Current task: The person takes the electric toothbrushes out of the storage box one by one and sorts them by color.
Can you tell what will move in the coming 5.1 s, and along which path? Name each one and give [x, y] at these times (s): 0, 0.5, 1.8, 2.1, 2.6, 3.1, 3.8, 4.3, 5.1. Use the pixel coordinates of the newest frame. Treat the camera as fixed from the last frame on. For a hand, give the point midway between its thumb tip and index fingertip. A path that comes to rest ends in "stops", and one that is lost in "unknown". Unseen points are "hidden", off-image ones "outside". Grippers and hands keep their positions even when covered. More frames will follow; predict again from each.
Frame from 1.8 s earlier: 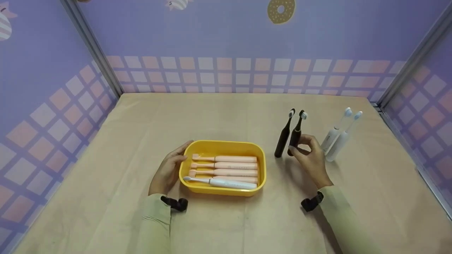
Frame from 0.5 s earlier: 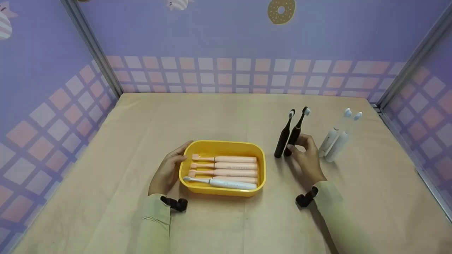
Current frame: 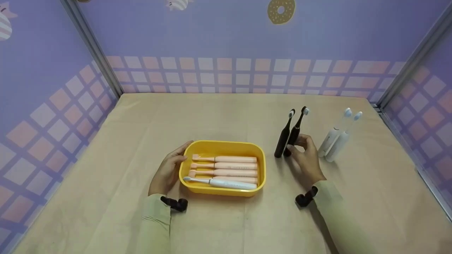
right hand: [288, 139] [288, 140] [290, 138] [293, 137] [295, 138] [289, 138] [261, 144] [242, 155] [230, 170]

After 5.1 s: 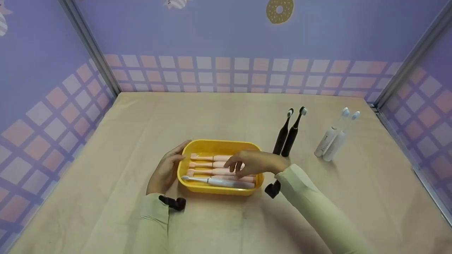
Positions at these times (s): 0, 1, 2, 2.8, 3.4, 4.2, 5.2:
right hand: [228, 170] [224, 177] [223, 181] [224, 180] [225, 179] [224, 178] [228, 174]

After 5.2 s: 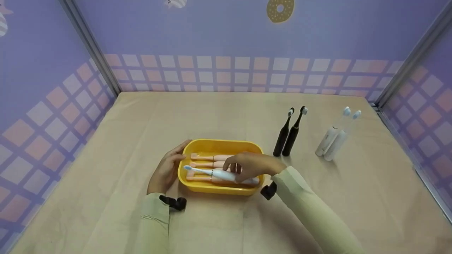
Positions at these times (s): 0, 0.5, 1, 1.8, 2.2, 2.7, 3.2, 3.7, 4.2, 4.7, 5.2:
white electric toothbrush: [224, 175] [227, 169] [233, 159] [248, 145] [259, 141] [276, 140] [294, 138] [315, 138] [331, 139] [342, 143] [349, 145]
right hand: [229, 174] [232, 168] [235, 160] [248, 147] [258, 144] [273, 142] [291, 140] [311, 140] [327, 141] [338, 144] [343, 146]

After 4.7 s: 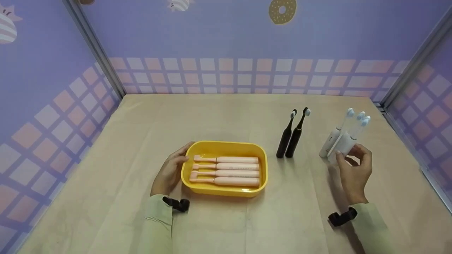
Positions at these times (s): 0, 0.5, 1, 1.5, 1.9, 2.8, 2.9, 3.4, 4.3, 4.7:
right hand: [342, 146] [347, 147] [348, 147] [347, 147] [347, 148] [351, 146] [352, 145] [354, 143] [316, 142] [295, 145]

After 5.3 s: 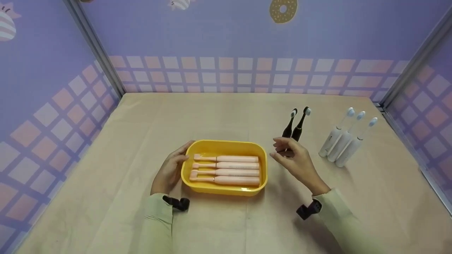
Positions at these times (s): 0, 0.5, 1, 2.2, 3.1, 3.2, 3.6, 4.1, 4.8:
right hand: [269, 145] [254, 145] [244, 147] [232, 155] [232, 160] [232, 160] [232, 161] stops

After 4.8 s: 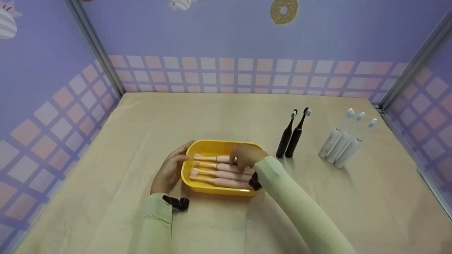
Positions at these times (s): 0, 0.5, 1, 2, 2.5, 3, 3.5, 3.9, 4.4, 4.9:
pink electric toothbrush: [227, 167] [229, 169] [228, 168] [224, 163] [227, 161] [232, 158] [245, 150] [265, 147] [286, 152] [294, 155]
right hand: [233, 164] [240, 167] [236, 166] [235, 161] [236, 161] [237, 159] [249, 155] [265, 151] [283, 155] [290, 158]

